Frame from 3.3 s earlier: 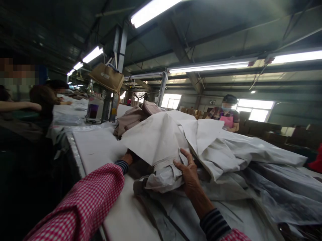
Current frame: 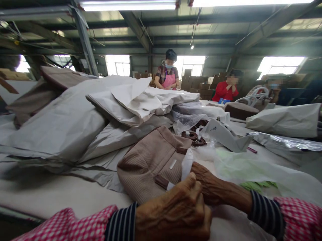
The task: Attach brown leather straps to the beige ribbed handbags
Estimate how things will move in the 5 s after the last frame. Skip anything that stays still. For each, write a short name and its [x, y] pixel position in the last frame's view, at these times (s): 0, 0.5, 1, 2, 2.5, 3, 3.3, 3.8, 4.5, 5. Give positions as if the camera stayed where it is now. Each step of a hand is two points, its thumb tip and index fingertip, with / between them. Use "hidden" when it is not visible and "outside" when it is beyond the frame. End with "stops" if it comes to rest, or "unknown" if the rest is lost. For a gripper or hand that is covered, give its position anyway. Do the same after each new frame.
beige ribbed handbag: [153, 164] [159, 170] [154, 168] [154, 168] [152, 164] [149, 163] [149, 166] [151, 168] [149, 172] [149, 173]
left hand: [204, 215]/[201, 208] [164, 154]/[160, 153] [162, 165]/[166, 163] [160, 145]/[158, 152] [163, 155]/[166, 157] [162, 150]/[162, 155] [158, 144]/[157, 150] [160, 150]/[158, 155] stops

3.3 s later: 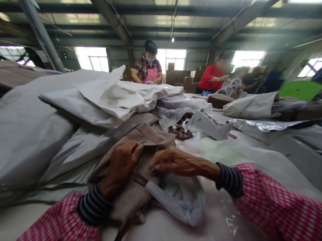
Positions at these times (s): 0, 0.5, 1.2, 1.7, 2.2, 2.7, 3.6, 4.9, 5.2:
beige ribbed handbag: [133, 171] [137, 172] [135, 177] [135, 177] [135, 174] [138, 168] [139, 176] [139, 150] [137, 150]
left hand: [142, 145]/[142, 151] [146, 150]/[143, 156] [147, 151]/[145, 156] [148, 151]/[145, 156] [148, 152]/[146, 156] [148, 153]/[146, 157] [116, 240]/[133, 186] [103, 126]/[109, 131] [103, 135]/[110, 134]
right hand: [154, 169]/[150, 173] [175, 174]/[159, 165] [170, 177]/[157, 168] [169, 183]/[156, 174] [169, 179]/[157, 170] [178, 203]/[170, 199] [176, 152]/[187, 165] [150, 165]/[145, 148] [147, 186]/[137, 166]

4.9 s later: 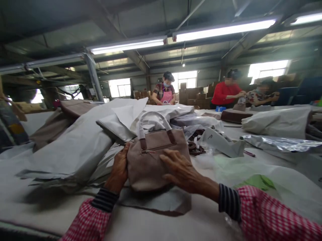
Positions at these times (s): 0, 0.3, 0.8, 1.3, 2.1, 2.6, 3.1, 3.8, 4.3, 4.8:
beige ribbed handbag: [157, 161] [155, 162] [155, 163] [155, 163] [163, 163] [161, 161] [156, 158] [171, 188] [164, 190] [159, 193]
left hand: [133, 142]/[136, 145] [131, 148]/[135, 148] [130, 148]/[133, 146] [139, 159]/[136, 150] [139, 156]/[138, 148] [135, 156]/[133, 149] [134, 184]/[142, 168] [207, 205]/[206, 199] [164, 165]/[155, 160] [180, 181]/[189, 185]
right hand: [166, 175]/[161, 160] [163, 195]/[155, 176] [163, 196]/[156, 178] [184, 132]/[182, 133] [188, 131]/[184, 132] [185, 127]/[183, 128] [186, 136]/[188, 137] [193, 168]/[200, 173] [191, 202]/[185, 197] [187, 202]/[176, 191]

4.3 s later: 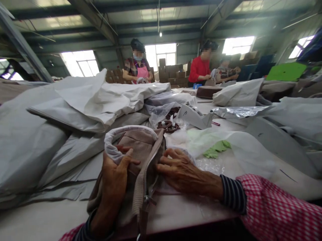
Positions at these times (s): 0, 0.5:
beige ribbed handbag: [133, 174] [128, 178]
left hand: [132, 150]/[122, 146] [149, 162]/[160, 163]
right hand: [162, 177]/[157, 175] [159, 178]/[149, 171]

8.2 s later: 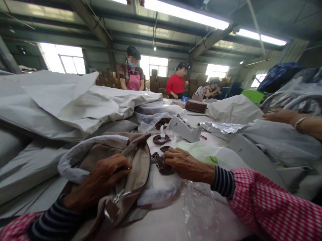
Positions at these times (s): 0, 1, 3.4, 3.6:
beige ribbed handbag: [113, 181] [115, 174] hidden [112, 178]
small green tag: hidden hidden [175, 149] [151, 149]
right hand: [171, 163]/[168, 168] [208, 167]/[207, 172] [175, 144]/[175, 146] [150, 144]/[152, 146]

